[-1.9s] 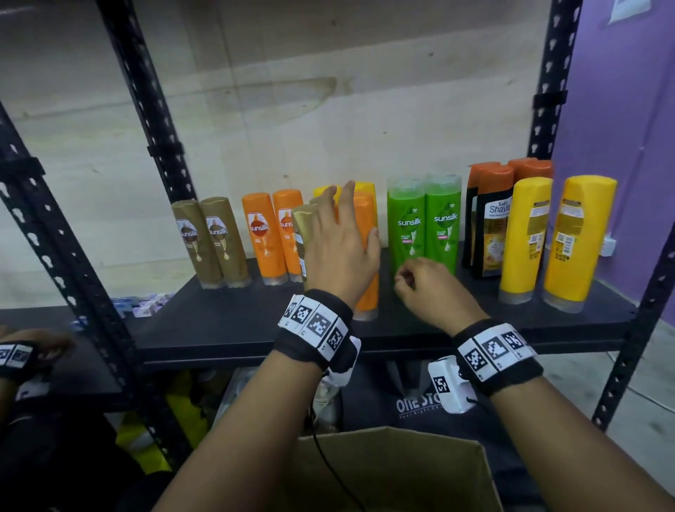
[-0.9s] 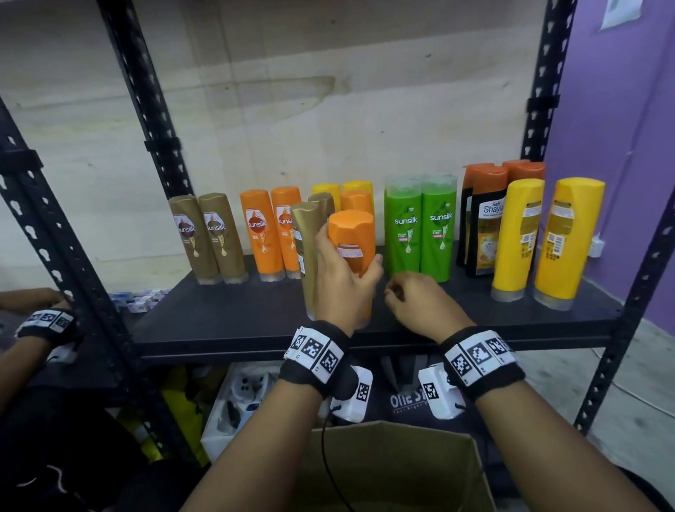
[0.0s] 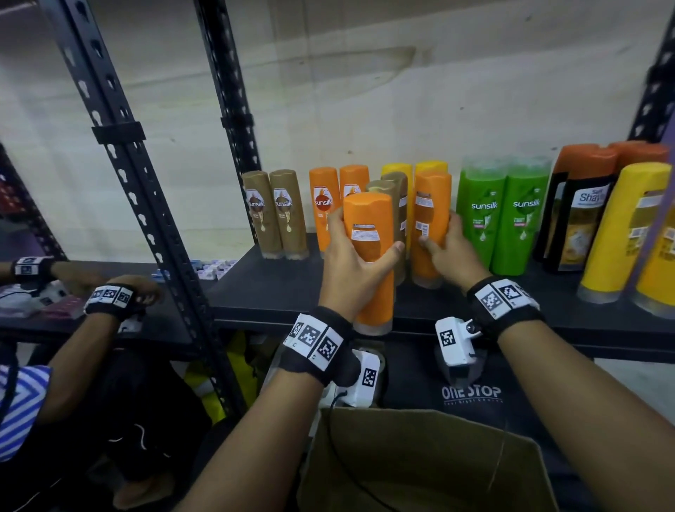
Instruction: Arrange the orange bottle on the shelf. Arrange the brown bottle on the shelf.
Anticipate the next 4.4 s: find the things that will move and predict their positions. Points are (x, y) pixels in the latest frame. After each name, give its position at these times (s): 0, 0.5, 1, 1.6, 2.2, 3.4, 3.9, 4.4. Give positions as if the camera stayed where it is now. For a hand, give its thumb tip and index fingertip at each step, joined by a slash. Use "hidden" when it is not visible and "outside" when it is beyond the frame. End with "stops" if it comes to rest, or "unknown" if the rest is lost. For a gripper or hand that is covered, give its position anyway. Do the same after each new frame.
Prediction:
orange conditioner bottle: (371, 262) (438, 259) (505, 246) (505, 235) (499, 230) (495, 219) stops
orange conditioner bottle: (430, 229) (494, 235) (570, 241) (551, 235) (542, 231) stops
brown conditioner bottle: (384, 188) (384, 188) (384, 188) (384, 188) (384, 188) (384, 188) (378, 234) (350, 234)
brown conditioner bottle: (400, 216) (400, 216) (400, 216) (400, 216) (400, 216) (400, 216) (400, 216) (386, 225)
left hand: (396, 242)/(352, 209) (460, 240)/(416, 205) (529, 227)/(481, 194) (507, 269)/(474, 235) (494, 279)/(473, 257) (400, 259)/(383, 263) (400, 270)/(365, 240) (376, 264)/(346, 245)
right hand: (420, 236)/(445, 210) (468, 242)/(486, 213) (530, 254)/(555, 219) (519, 281)/(542, 251) (519, 274)/(540, 262) (441, 275)/(442, 278) (417, 267)/(420, 264) (385, 244)/(405, 212)

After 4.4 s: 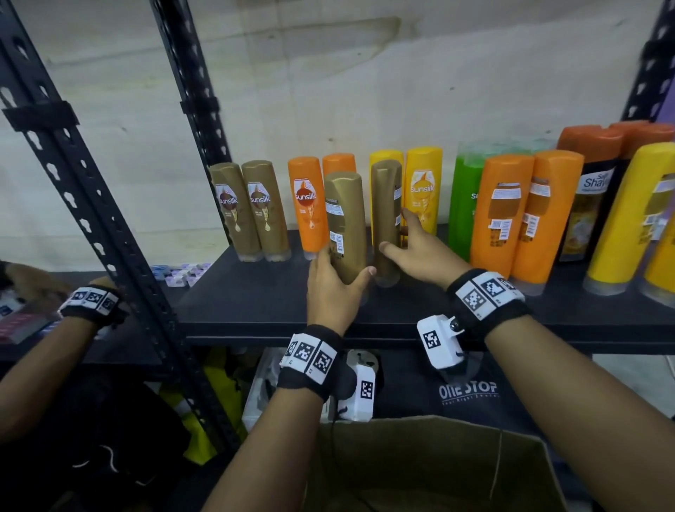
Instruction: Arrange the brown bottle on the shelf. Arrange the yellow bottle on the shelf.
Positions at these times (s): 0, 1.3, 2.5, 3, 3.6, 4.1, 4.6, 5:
brown conditioner bottle: (346, 234) (435, 243) (512, 239) stops
brown conditioner bottle: (387, 222) (499, 240) (572, 237) (569, 237) (578, 229) stops
yellow conditioner bottle: (631, 219) (631, 219) (631, 219) (631, 219) (631, 219) (631, 219) (635, 211) (645, 216)
yellow conditioner bottle: (663, 264) (663, 264) (663, 264) (663, 264) (663, 264) (663, 264) outside outside
left hand: (371, 265)/(335, 243) (463, 280)/(435, 251) (532, 281)/(484, 242) (525, 282)/(487, 244) (613, 260)/(600, 259) (671, 251)/(651, 215) (672, 228)/(620, 178) outside/(633, 191)
right hand: (380, 241)/(399, 204) (478, 263)/(508, 218) (550, 264)/(578, 235) (549, 262)/(575, 238) (627, 268)/(626, 263) outside outside outside

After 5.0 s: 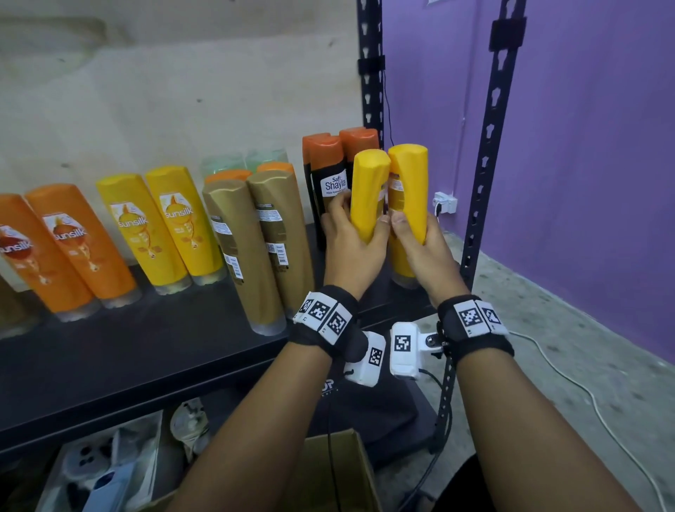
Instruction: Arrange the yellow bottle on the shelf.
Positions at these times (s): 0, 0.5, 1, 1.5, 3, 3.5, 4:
yellow conditioner bottle: (368, 211) (365, 231) (292, 237) (151, 274) (93, 298) (94, 298) (100, 293)
yellow conditioner bottle: (408, 214) (420, 219) (384, 225) (215, 265) (171, 281) (172, 276) (165, 278)
left hand: (383, 217)/(350, 192) (384, 223)/(364, 210) (318, 229)/(297, 207) (177, 265)/(148, 234) (109, 289)/(87, 265) (97, 292)/(93, 265) (109, 287)/(98, 268)
right hand: (398, 210)/(402, 205) (408, 206)/(410, 212) (373, 211)/(390, 199) (205, 261)/(222, 224) (168, 294)/(189, 261) (151, 318)/(196, 274) (141, 323)/(193, 280)

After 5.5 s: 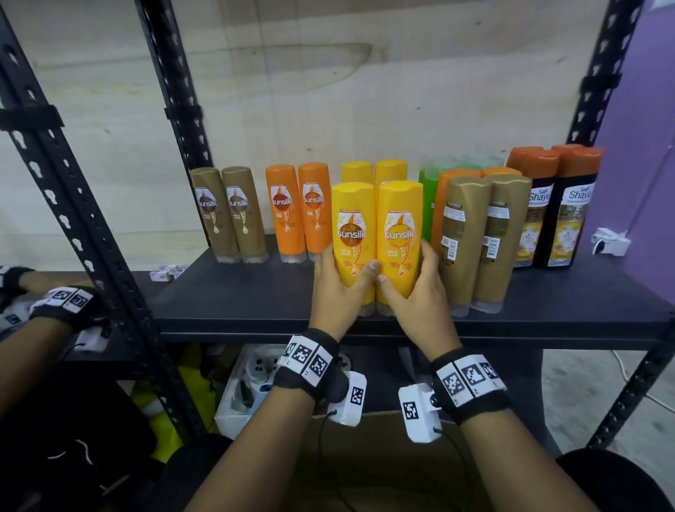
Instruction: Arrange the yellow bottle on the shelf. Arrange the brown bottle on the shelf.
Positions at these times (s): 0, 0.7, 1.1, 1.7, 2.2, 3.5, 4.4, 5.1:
brown conditioner bottle: (462, 246) (462, 246) (462, 246) (462, 246) (462, 246) (462, 246) (444, 248) (372, 245)
brown conditioner bottle: (500, 244) (500, 244) (500, 244) (500, 244) (500, 244) (500, 244) (501, 239) (416, 241)
yellow conditioner bottle: (354, 245) (356, 242) (354, 227) (356, 219) (357, 219) (357, 173) stops
yellow conditioner bottle: (399, 245) (398, 241) (390, 226) (390, 217) (391, 216) (392, 172) stops
left hand: (375, 261)/(343, 237) (364, 249)/(340, 225) (362, 234)/(341, 213) (363, 225)/(342, 208) (367, 227)/(342, 209) (451, 277)/(424, 234) (462, 289)/(431, 252) (390, 281)/(363, 246)
right hand: (380, 274)/(419, 238) (382, 266)/(425, 214) (380, 246)/(415, 200) (378, 235)/(411, 194) (377, 236)/(414, 194) (513, 260)/(516, 246) (487, 269)/(502, 250) (415, 272)/(434, 244)

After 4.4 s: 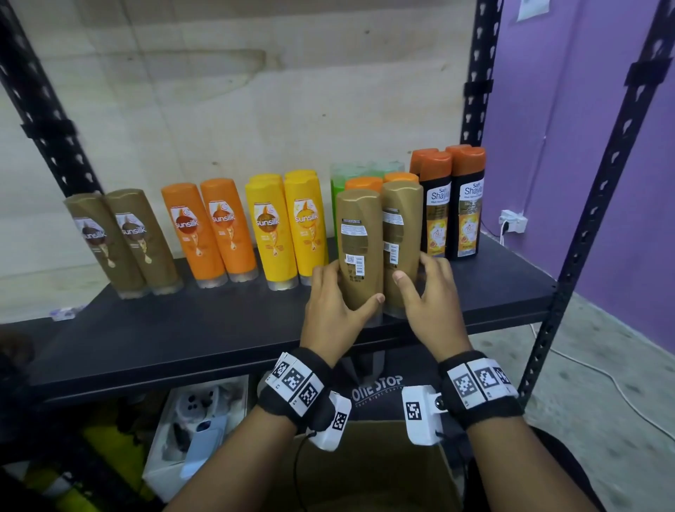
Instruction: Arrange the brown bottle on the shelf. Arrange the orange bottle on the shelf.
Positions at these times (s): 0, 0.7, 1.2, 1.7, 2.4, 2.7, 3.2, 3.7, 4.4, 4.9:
orange conditioner bottle: (363, 185) (363, 185) (363, 185) (363, 185) (363, 185) (363, 185) (368, 234) (370, 241) (368, 250) (352, 261)
orange conditioner bottle: (401, 177) (401, 177) (401, 177) (401, 177) (401, 177) (401, 177) (402, 231) (407, 236) (417, 245) (415, 249)
brown conditioner bottle: (361, 255) (287, 262) (275, 252) (277, 247) stops
brown conditioner bottle: (402, 247) (327, 258) (319, 245) (314, 241) stops
left hand: (380, 295)/(348, 261) (310, 297)/(279, 264) (295, 285)/(268, 262) (295, 279)/(268, 262) (287, 272)/(276, 282) (335, 273)/(322, 282) (381, 267)/(347, 233) (379, 275)/(349, 239) (387, 257)/(365, 239) (374, 265)/(351, 247)
right hand: (401, 272)/(413, 251) (332, 285)/(348, 254) (323, 280)/(334, 251) (319, 275)/(331, 251) (340, 283)/(339, 283) (381, 270)/(381, 274) (399, 262)/(418, 236) (398, 270)/(420, 240) (410, 243)/(417, 227) (400, 243)/(404, 236)

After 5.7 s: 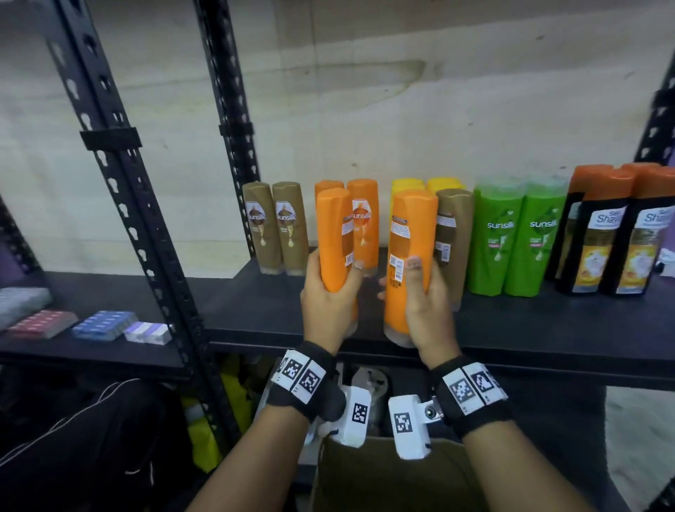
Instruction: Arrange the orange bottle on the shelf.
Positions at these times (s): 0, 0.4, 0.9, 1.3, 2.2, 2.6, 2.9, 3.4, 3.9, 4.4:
orange conditioner bottle: (336, 259) (306, 265) (308, 262) (310, 265) (318, 262) (317, 262) (315, 264) (317, 263) (319, 259) (326, 244)
orange conditioner bottle: (409, 266) (371, 269) (365, 268) (359, 264) (358, 264) (358, 264) (357, 265) (356, 265) (358, 259) (361, 243)
left hand: (359, 261)/(341, 247) (329, 265)/(306, 253) (328, 262)/(303, 251) (298, 266)/(311, 257) (324, 266)/(301, 257) (329, 269)/(304, 259) (331, 269)/(300, 252) (335, 273)/(296, 246) (339, 270)/(301, 246) (345, 255)/(312, 234)
right hand: (411, 255)/(400, 248) (366, 265)/(367, 255) (376, 268)/(369, 251) (351, 286)/(369, 265) (347, 288)/(363, 270) (348, 285)/(368, 265) (354, 283)/(382, 254) (344, 277)/(389, 225) (350, 273)/(381, 230) (352, 254)/(382, 214)

